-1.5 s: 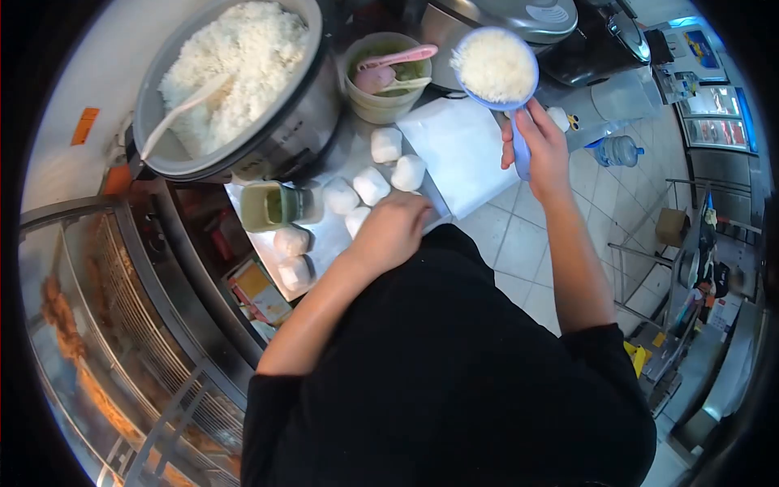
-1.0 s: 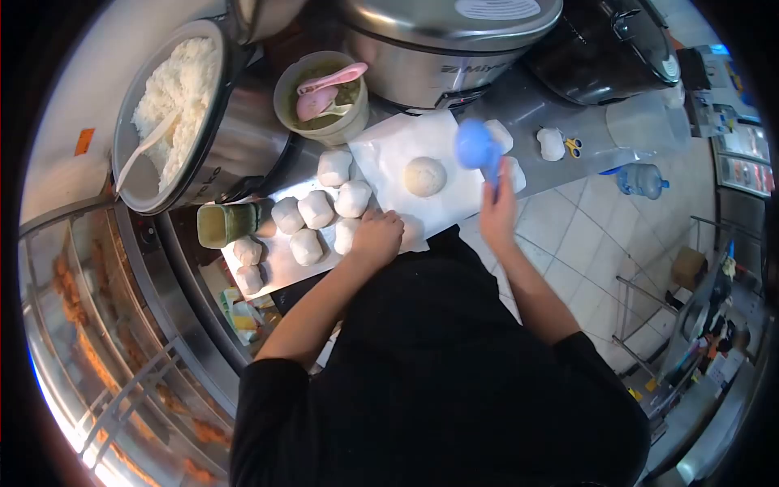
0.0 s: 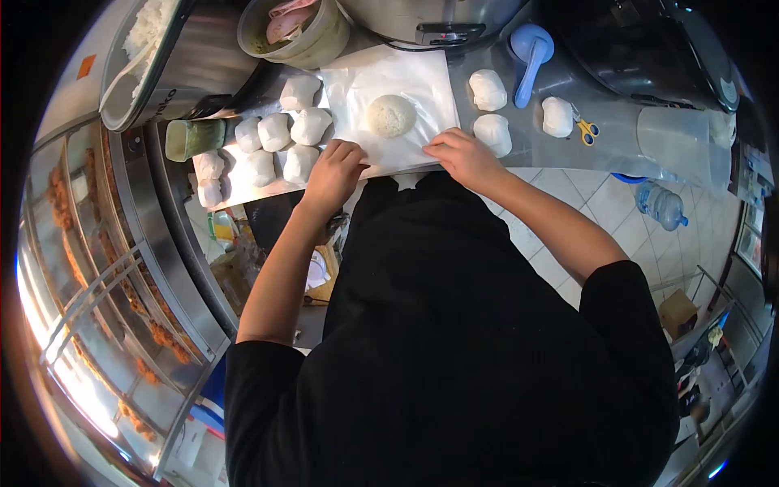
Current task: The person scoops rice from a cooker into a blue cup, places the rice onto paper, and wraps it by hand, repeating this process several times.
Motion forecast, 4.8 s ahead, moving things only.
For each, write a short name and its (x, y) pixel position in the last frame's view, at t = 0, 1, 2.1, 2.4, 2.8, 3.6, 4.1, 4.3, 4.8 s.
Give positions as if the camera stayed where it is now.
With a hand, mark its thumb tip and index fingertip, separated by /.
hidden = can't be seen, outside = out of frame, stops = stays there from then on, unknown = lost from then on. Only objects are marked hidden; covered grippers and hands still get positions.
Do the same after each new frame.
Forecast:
blue plastic scoop cup: (531, 51) (531, 51) (531, 51) (531, 51) (531, 51) (531, 51) (532, 47) (540, 43) (315, 77)
rice portion with white paper wrapper: (391, 117) (386, 140) (385, 141) (389, 135) (389, 142) (397, 135) (248, 172) (226, 169) (233, 165)
left hand: (363, 161)/(361, 155) (363, 108)/(358, 88) (353, 159)/(361, 149) (359, 131)/(357, 122) (361, 148)/(360, 142) (400, 133)/(396, 132) (266, 160)/(246, 162) (235, 158)/(216, 178) (89, 123)/(82, 113)
right hand: (437, 161)/(430, 157) (418, 108)/(421, 91) (423, 160)/(417, 148) (415, 131)/(420, 121) (412, 147)/(415, 136) (421, 156)/(414, 135) (515, 53)/(557, 41) (530, 57)/(557, 43) (266, 110)/(247, 54)

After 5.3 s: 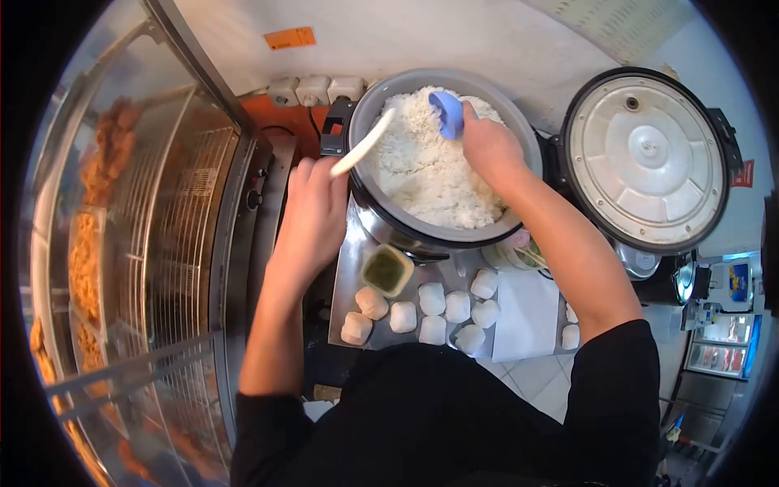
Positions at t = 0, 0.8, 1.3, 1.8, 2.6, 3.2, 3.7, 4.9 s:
blue plastic scoop cup: (447, 116) (468, 154) (478, 151) (491, 146) (570, 317) (599, 285) stops
white rice paddle: (363, 145) (381, 181) (447, 156) (475, 121) (390, 159) stops
rice portion with white paper wrapper: hidden (457, 145) (476, 125) (495, 135) (526, 268) (531, 317) (530, 317) (519, 329)
left hand: (337, 175)/(340, 167) (349, 216)/(355, 211) (427, 177)/(406, 189) (445, 150)/(456, 138) (517, 372)/(512, 368) (518, 356)/(519, 348) (535, 338)/(534, 330) (521, 304)/(528, 294)
right hand: (479, 132)/(470, 107) (478, 179)/(465, 176) (476, 185)/(466, 171) (495, 180)/(485, 180) (564, 340)/(577, 328) (599, 302)/(607, 289) (549, 339)/(548, 332) (549, 309)/(549, 300)

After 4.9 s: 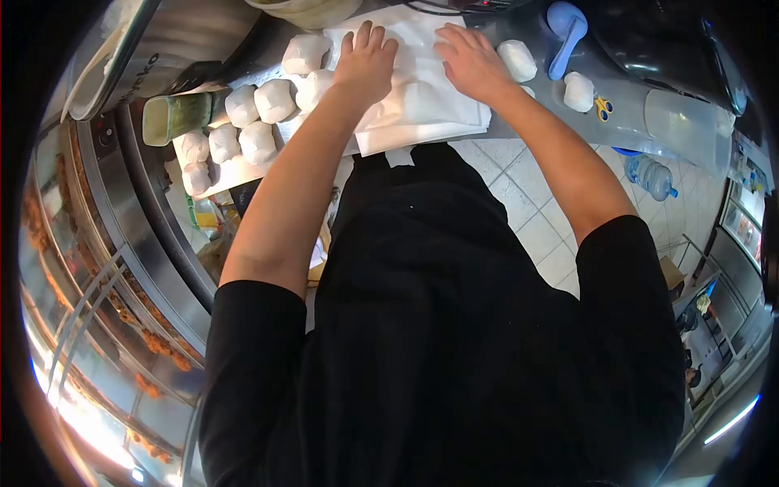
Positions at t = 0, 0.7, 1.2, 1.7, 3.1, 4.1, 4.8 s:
rice portion with white paper wrapper: (415, 101) (418, 103) (417, 97) (420, 104) (572, 123) hidden hidden
left hand: (381, 60)/(388, 42) (385, 128)/(387, 116) (389, 89)/(386, 75) (403, 118)/(394, 94) (575, 138)/(579, 104) unknown
right hand: (449, 59)/(438, 43) (459, 131)/(450, 119) (441, 93)/(443, 79) (435, 141)/(438, 117) (578, 224)/(571, 218) (758, 170)/(755, 155) unknown

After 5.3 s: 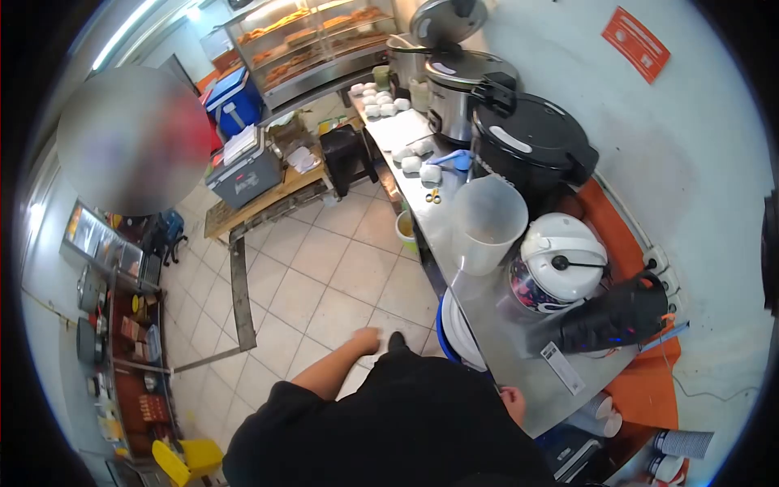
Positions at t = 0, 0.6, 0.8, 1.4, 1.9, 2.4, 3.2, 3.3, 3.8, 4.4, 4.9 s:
blue plastic scoop cup: (458, 159) (458, 159) (458, 159) (460, 155) (477, 167) (393, 82) (436, 41) (432, 45) (407, 49) (411, 33) (402, 33)
white rice paddle: (407, 44) (407, 44) (407, 44) (407, 44) (407, 44) (412, 44) (388, 49) (387, 48) (386, 40) (409, 31) (416, 39)
left hand: (380, 343)/(378, 334) (306, 362)/(305, 367) (291, 348)/(292, 353) (297, 240)/(296, 247) (353, 57)/(355, 56) (407, 40)/(409, 41) (381, 48)/(383, 51) (381, 46)/(384, 48) (379, 39)/(381, 42) (401, 29)/(403, 36) (410, 37)/(410, 39)
right hand: (503, 391)/(501, 389) (338, 208)/(336, 209) (306, 161)/(305, 163) (437, 148)/(450, 146) (459, 158)/(466, 163) (379, 75)/(383, 76) (428, 38)/(437, 37) (426, 41)/(434, 40) (403, 44)/(407, 47) (401, 33)/(405, 35) (392, 36)/(398, 37)

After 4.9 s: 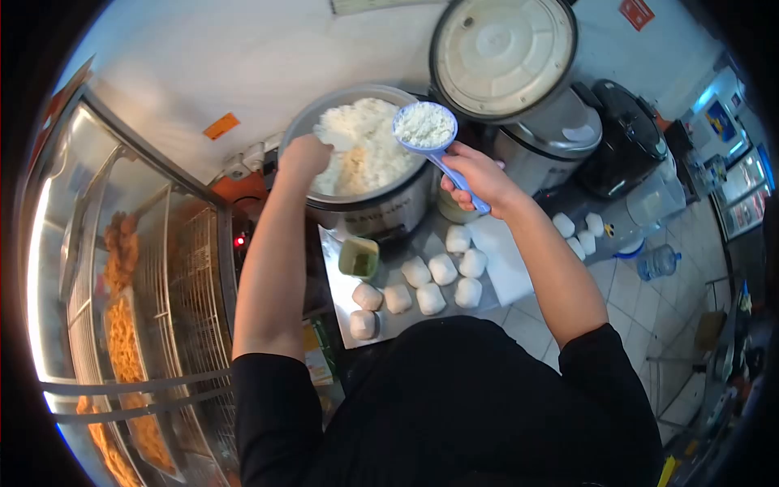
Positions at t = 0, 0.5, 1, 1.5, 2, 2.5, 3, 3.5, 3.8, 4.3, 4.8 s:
blue plastic scoop cup: (427, 131) (355, 73) (339, 141) (326, 140) (312, 138) (312, 138) (314, 141) (318, 180) (327, 173) (359, 122) (364, 119)
white rice paddle: (336, 141) (270, 142) (292, 174) (259, 161) (241, 156) (238, 169) (270, 237) (299, 214) (285, 199) (343, 143) (353, 110)
rice portion with white paper wrapper: hidden hidden hidden hidden hidden hidden hidden hidden (334, 177) (358, 119) (369, 115)
left hand: (332, 147)/(316, 154) (277, 169)/(282, 176) (257, 244)/(284, 231) (239, 203)/(263, 200) (252, 167)/(267, 170) (256, 184)/(264, 189) (285, 253)/(289, 254) (315, 226)/(310, 213) (289, 221)/(299, 222) (318, 164)/(320, 188) (336, 141)/(341, 136)
right hand: (446, 159)/(432, 152) (385, 100)/(374, 67) (362, 136)/(353, 133) (341, 141)/(338, 137) (255, 164)/(265, 149) (348, 147)/(345, 133) (348, 135)/(347, 124) (340, 167)/(329, 165) (354, 165)/(341, 165) (366, 154)/(360, 144) (379, 148)/(372, 142)

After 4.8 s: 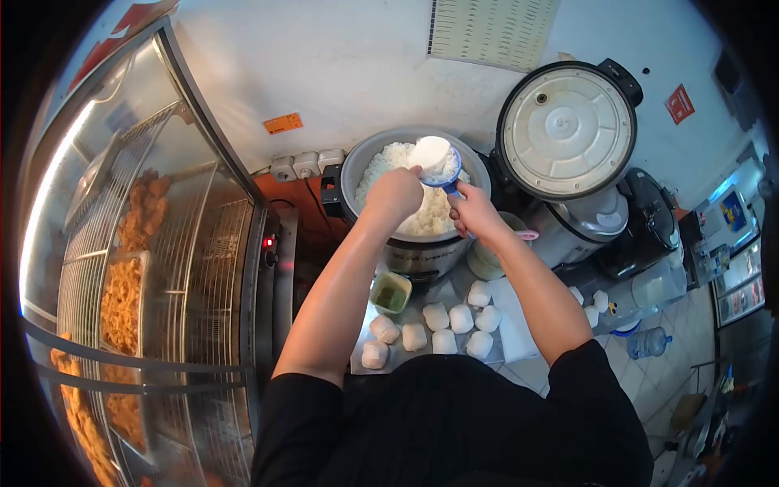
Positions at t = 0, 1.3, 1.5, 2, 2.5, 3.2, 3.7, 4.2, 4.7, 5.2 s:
blue plastic scoop cup: (442, 168) (611, 275) (604, 258) (604, 281) stops
white rice paddle: (428, 155) (393, 212) stops
rice portion with white paper wrapper: (442, 164) (528, 314) (528, 314) (528, 314) (528, 315) (526, 333) (526, 336) (534, 333) (525, 335) (521, 331)
left hand: (410, 180)/(411, 176) (526, 355)/(525, 347) (522, 349)/(521, 346) (521, 332)/(520, 333) (525, 336)/(527, 326) (515, 322)/(506, 326) (514, 307)/(519, 295) (521, 325)/(524, 323) (510, 346)/(515, 338) (512, 323)/(509, 321)
right hand: (449, 199)/(442, 191) (598, 291)/(608, 278) (596, 279)/(600, 264) (549, 341)/(547, 322) (554, 339)/(550, 324) (551, 328)/(551, 331) (546, 310)/(548, 296) (557, 326)/(554, 323) (543, 348)/(542, 342) (539, 332)/(542, 324)

